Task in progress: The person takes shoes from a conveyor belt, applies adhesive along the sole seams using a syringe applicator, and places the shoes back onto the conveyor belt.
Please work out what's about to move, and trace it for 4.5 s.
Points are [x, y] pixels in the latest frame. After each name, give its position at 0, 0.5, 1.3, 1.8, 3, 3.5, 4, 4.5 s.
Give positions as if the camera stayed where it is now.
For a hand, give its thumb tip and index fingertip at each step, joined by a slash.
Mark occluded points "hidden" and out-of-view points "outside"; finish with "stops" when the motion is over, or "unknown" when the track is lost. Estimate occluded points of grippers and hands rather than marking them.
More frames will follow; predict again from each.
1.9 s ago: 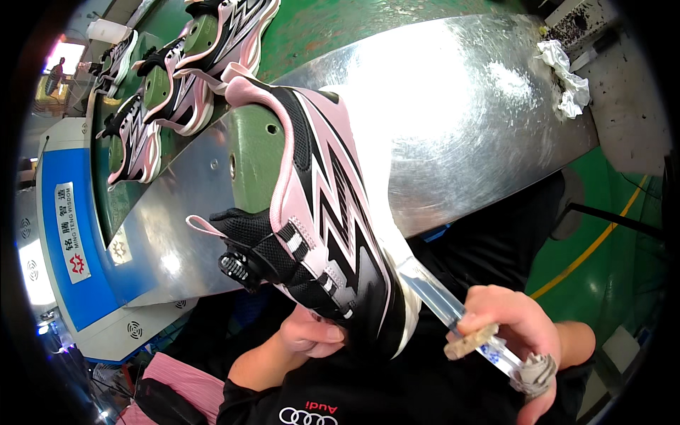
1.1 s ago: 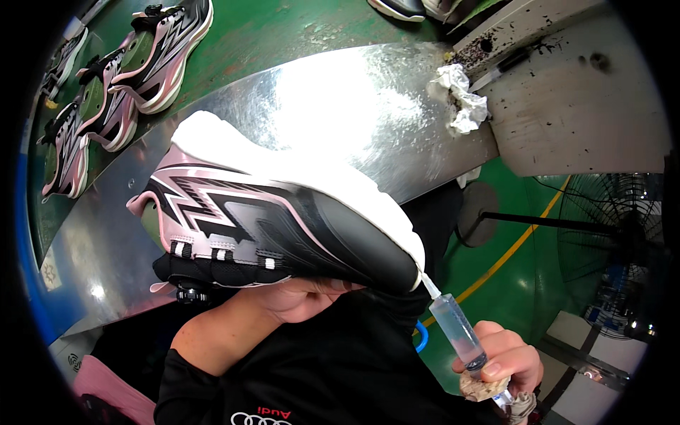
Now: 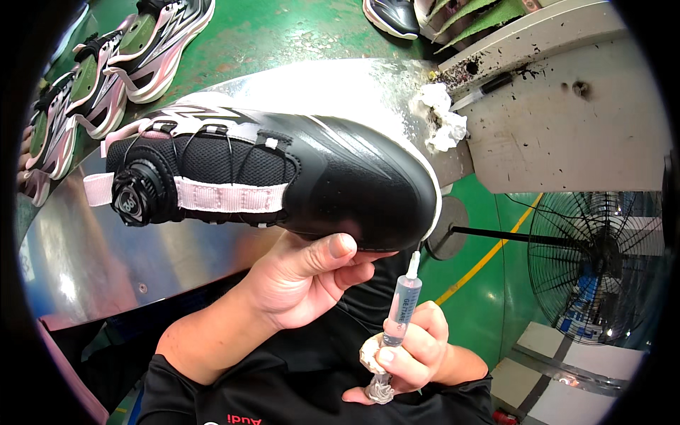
clear adhesive syringe: [397, 322] [391, 318] [402, 139] [403, 134] [406, 168] [432, 154] [385, 205] [333, 221]
black and pink sneaker: [271, 178] [273, 168] [261, 138] outside stops
black and pink sneaker: [159, 47] [159, 47] [159, 47] [159, 47] [208, 153] [128, 166] [112, 195] [118, 207]
left hand: [331, 237]/[372, 207] [330, 229]/[372, 203] [251, 217]/[264, 161] [159, 93]/[135, 68] [185, 63]/[189, 85] [141, 137]/[161, 66] [168, 240]/[142, 100] [173, 258]/[141, 111]
right hand: [351, 384]/[377, 352] [345, 379]/[371, 346] [359, 189]/[403, 134] [359, 190]/[404, 131] [413, 220]/[411, 149] [556, 266]/[456, 127] [652, 272]/[496, 112] unknown

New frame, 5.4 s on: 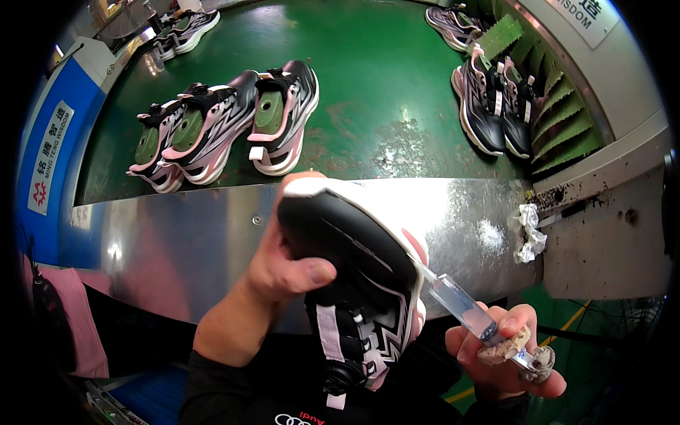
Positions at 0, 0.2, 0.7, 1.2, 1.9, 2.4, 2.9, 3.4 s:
clear adhesive syringe: [478, 322] [473, 323] [454, 340] [445, 368] [442, 357] [422, 343] [417, 352] [418, 371]
black and pink sneaker: [356, 278] [352, 269] [351, 261] [344, 265] [308, 281] [270, 289] [289, 306] [319, 296]
left hand: [329, 275]/[326, 179] [320, 247]/[342, 178] [275, 200]/[340, 168] [282, 179]/[325, 165] [243, 182]/[273, 175] [201, 266]/[211, 250] [233, 359]/[244, 328] [300, 391]/[311, 341]
right hand: [536, 376]/[506, 328] [553, 383]/[491, 324] [529, 394]/[464, 342] [504, 404]/[457, 374] [501, 400]/[455, 360] [465, 412]/[430, 348] outside/[423, 360] outside/[431, 370]

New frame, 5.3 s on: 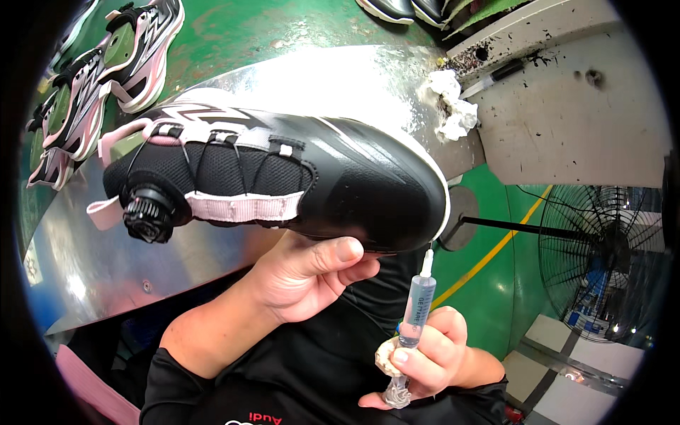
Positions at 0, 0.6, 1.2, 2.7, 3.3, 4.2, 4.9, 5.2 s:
clear adhesive syringe: [412, 322] [401, 320] [423, 196] [407, 171] [435, 180] [351, 262] [284, 226] [306, 202]
black and pink sneaker: [282, 181] [279, 171] [231, 205] outside stops
black and pink sneaker: [143, 53] [143, 53] [143, 53] [172, 119] [205, 138] [81, 212] [77, 205] [64, 180]
left hand: [353, 248]/[369, 213] [348, 241]/[373, 209] [219, 318]/[239, 245] [158, 221]/[133, 158] [194, 52]/[192, 65] [157, 250]/[132, 112] [153, 246]/[132, 113] [132, 221]/[130, 96]
right hand: [361, 395]/[394, 354] [356, 382]/[382, 347] [388, 279]/[428, 199] [406, 229]/[405, 169] [462, 280]/[441, 172] unknown

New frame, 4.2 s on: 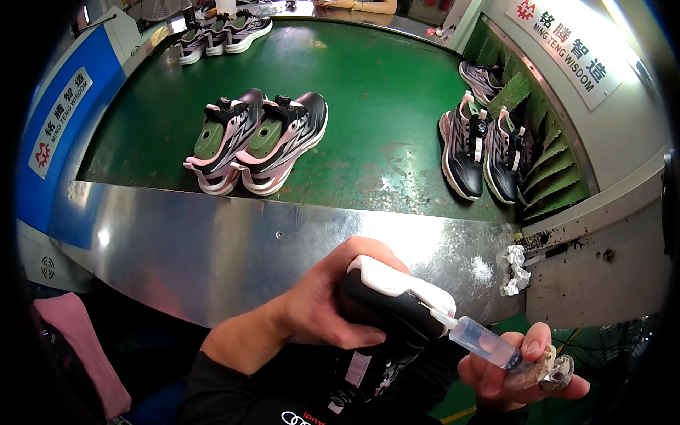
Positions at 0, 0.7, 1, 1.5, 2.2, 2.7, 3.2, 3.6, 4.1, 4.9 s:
clear adhesive syringe: [504, 354] [491, 346] [489, 340] [465, 333] [443, 356] [434, 378] [436, 371] [425, 357] [416, 362] [415, 385]
black and pink sneaker: [393, 324] [388, 319] [387, 306] [384, 281] [377, 279] [368, 286] [349, 296] [303, 307] [300, 314] [353, 321]
left hand: [377, 342]/[392, 261] [379, 340]/[388, 259] [377, 325]/[380, 240] [351, 263]/[362, 205] [315, 212]/[352, 203] [318, 200]/[349, 193] [289, 198]/[310, 196] [213, 249]/[233, 244] [204, 319]/[211, 294] [300, 404]/[307, 356]
right hand: [584, 381]/[535, 345] [574, 382]/[524, 343] [568, 378]/[518, 337] [534, 381]/[484, 330] [505, 400]/[451, 356] [489, 416]/[448, 382] [486, 412]/[448, 376] [469, 411]/[435, 362] [449, 421]/[423, 367] outside/[426, 385]

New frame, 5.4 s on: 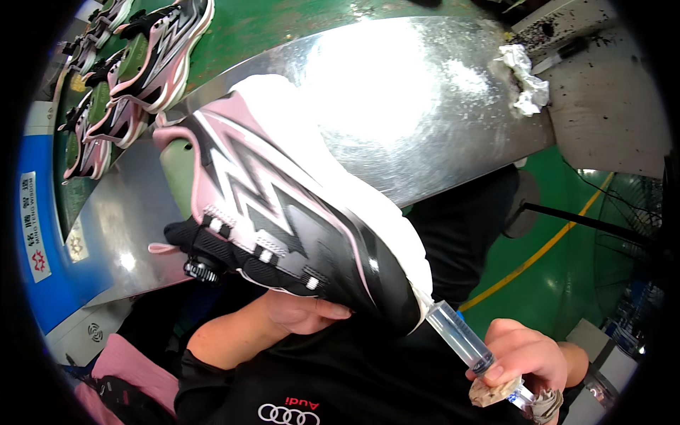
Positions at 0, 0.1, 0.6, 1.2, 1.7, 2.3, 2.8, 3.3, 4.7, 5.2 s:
clear adhesive syringe: [478, 357] [491, 358] [514, 340] [485, 326] [473, 315] [518, 217] [467, 113] [465, 104] [514, 141] [600, 103]
black and pink sneaker: [292, 207] [301, 211] [335, 193] [340, 161] [336, 151] [306, 198] outside outside stops
black and pink sneaker: [165, 53] [165, 53] [165, 53] [165, 53] [165, 53] [165, 53] [165, 53] [180, 34] [308, 130] [226, 161]
left hand: [340, 316]/[358, 260] [352, 308]/[372, 252] [403, 258]/[421, 216] [417, 240]/[432, 213] [414, 226]/[453, 189] [333, 309]/[364, 248] [336, 36]/[348, 29] [171, 98]/[144, 78] [272, 22]/[244, 20] [186, 177]/[181, 58]
right hand: outside/[486, 379] outside/[503, 385] [504, 414]/[518, 376] [423, 409]/[463, 367] [405, 384]/[450, 351] [452, 290]/[520, 217] [430, 169]/[469, 104] [421, 169]/[465, 98] [542, 237]/[517, 126] unknown

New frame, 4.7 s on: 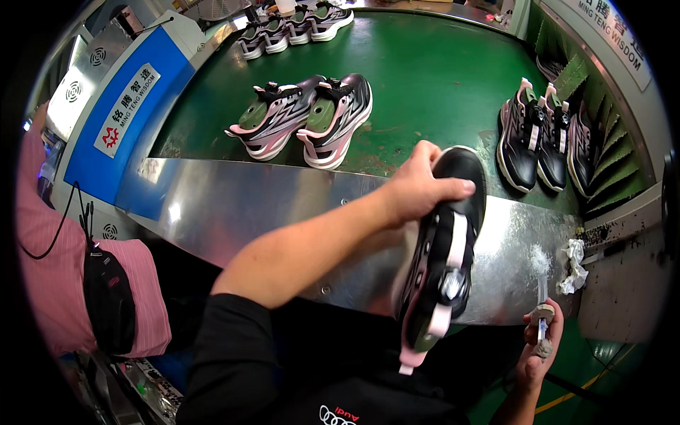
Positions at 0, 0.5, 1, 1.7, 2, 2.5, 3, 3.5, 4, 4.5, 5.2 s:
clear adhesive syringe: [543, 308] [561, 301] [532, 315] [527, 304] [521, 301] [507, 302] [488, 326] [476, 359] [472, 358] [460, 340] [450, 342]
black and pink sneaker: [438, 255] [430, 260] [423, 270] [425, 261] [425, 252] [423, 238] [418, 237] [407, 251] [389, 260] [344, 263] [358, 282]
left hand: [462, 186]/[439, 160] [413, 262]/[427, 189] [419, 295]/[436, 207] [419, 273]/[430, 196] [406, 251]/[415, 182] [395, 207]/[421, 173] [375, 171]/[416, 164] [374, 161]/[405, 158] [364, 160]/[386, 161] [287, 203]/[305, 206] [284, 326]/[301, 296]
right hand: [535, 361]/[550, 299] [614, 380]/[584, 295] [615, 369]/[565, 303] [605, 377]/[560, 302] [591, 363]/[546, 301] [564, 375]/[522, 301] [544, 388]/[497, 325] [528, 409]/[487, 364] [510, 412]/[482, 362] [472, 416]/[465, 347] [455, 422]/[453, 349]

